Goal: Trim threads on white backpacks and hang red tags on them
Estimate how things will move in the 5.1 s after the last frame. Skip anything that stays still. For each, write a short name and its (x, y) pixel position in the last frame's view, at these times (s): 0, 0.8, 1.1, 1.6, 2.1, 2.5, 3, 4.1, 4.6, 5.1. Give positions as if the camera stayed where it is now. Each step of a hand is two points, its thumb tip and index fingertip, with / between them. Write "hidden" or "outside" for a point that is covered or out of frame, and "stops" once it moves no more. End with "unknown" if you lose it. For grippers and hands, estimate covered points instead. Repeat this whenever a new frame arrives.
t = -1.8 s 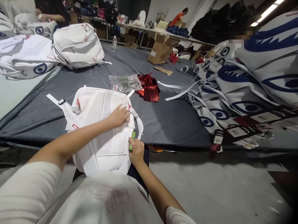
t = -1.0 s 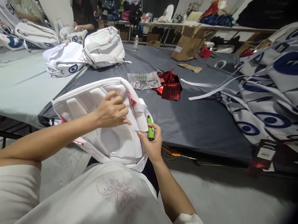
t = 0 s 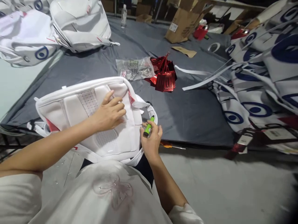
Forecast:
white shark-print backpack: (93, 118) (97, 101) (98, 104) (99, 108) (97, 105) (99, 100) (99, 101) (99, 111) (101, 129) (117, 147)
green pen-shaped thread burner: (149, 127) (144, 113) (144, 114) (142, 113) (140, 106) (138, 101) (139, 102) (138, 104) (137, 127) (128, 137)
left hand: (124, 117)/(122, 113) (126, 112)/(123, 112) (125, 111)/(125, 112) (125, 113)/(124, 114) (124, 112)/(123, 114) (125, 112)/(124, 114) (124, 112)/(123, 114) (124, 114)/(125, 115) (117, 110)/(114, 106) (116, 123)/(115, 120)
right hand: (142, 127)/(146, 121) (136, 110)/(135, 112) (133, 110)/(133, 114) (131, 109)/(132, 113) (130, 106)/(131, 112) (127, 105)/(132, 111) (128, 106)/(132, 111) (129, 106)/(131, 111) (130, 118)/(132, 109) (124, 128)/(116, 124)

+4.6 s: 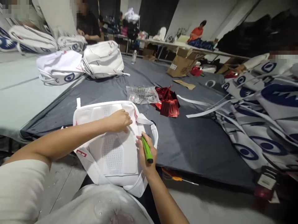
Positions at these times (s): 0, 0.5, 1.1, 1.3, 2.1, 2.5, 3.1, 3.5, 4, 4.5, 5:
white shark-print backpack: (111, 146) (126, 167) (125, 157) (124, 155) (125, 152) (125, 150) (123, 149) (123, 149) (122, 149) (122, 151) (125, 154)
green pen-shaped thread burner: (146, 149) (138, 158) (134, 161) (135, 156) (137, 129) (143, 133) (135, 135) (136, 137) (133, 137) stops
left hand: (127, 130)/(125, 125) (127, 142)/(126, 139) (125, 136)/(138, 114) (127, 132)/(135, 115) (128, 130)/(132, 115) (127, 129)/(132, 115) (126, 126)/(132, 114) (126, 126)/(132, 114) (126, 125)/(132, 115) (126, 125)/(132, 115) (121, 133)/(130, 114)
right hand: (139, 139)/(141, 130) (134, 148)/(127, 143) (129, 152)/(125, 148) (127, 151)/(127, 141) (134, 132)/(136, 124) (137, 133)/(138, 125) (133, 137)/(129, 134) (132, 137)/(128, 136) (132, 138)/(127, 136) (132, 139)/(127, 136) (130, 140)/(126, 135)

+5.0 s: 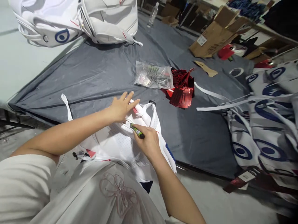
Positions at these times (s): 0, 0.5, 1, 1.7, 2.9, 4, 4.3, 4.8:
white shark-print backpack: (127, 143) (126, 144) (126, 144) (127, 141) (134, 144) (130, 141) stops
green pen-shaped thread burner: (137, 131) (128, 125) (129, 125) (131, 124) (127, 121) stops
left hand: (124, 121)/(138, 100) (118, 117)/(127, 96) (117, 114)/(127, 97) (118, 115)/(128, 97) (117, 113)/(125, 92) (116, 113)/(126, 95) stops
right hand: (134, 131)/(130, 125) (126, 126)/(124, 120) (126, 127)/(124, 121) (128, 124)/(127, 119) (124, 121)/(123, 116) (123, 121)/(122, 117) (123, 120)/(121, 116) (123, 121)/(120, 117)

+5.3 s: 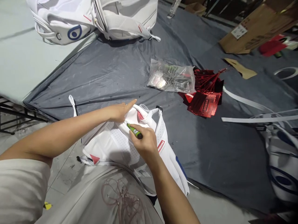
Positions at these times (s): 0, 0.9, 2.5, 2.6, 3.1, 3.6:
white shark-print backpack: (135, 151) (133, 151) (121, 145) (123, 148) (123, 146) hidden
green pen-shaped thread burner: (135, 131) (136, 132) (157, 100) (182, 104) (183, 111) (184, 123)
clear plastic bag of tags: (171, 77) (171, 77) (164, 86) (163, 89) stops
right hand: (130, 131)/(127, 125) (130, 132)/(128, 125) (159, 105)/(155, 98) (177, 107)/(174, 101) (165, 110)/(163, 110) (173, 115)/(170, 114)

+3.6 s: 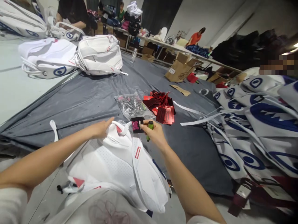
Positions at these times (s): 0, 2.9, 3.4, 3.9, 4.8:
white shark-print backpack: (99, 55) (99, 55) (102, 51) (90, 76) (71, 161)
green pen-shaped thread burner: (149, 129) (177, 146) (162, 154) (148, 161) (110, 147)
right hand: (141, 124)/(140, 125) (178, 146)/(172, 145) unknown

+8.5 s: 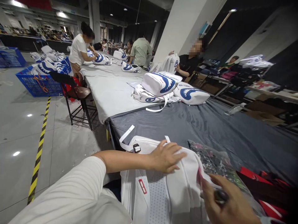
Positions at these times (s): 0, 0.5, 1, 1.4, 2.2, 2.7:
white shark-print backpack: (163, 184) (166, 194) (162, 203) (157, 174) (160, 169) (156, 168)
green pen-shaped thread burner: (220, 197) (223, 223) outside outside outside (218, 214)
left hand: (180, 168)/(186, 154) (189, 205)/(192, 197) (188, 203)/(185, 198) (185, 200)/(184, 193) (188, 204)/(183, 196) (188, 204)/(185, 197)

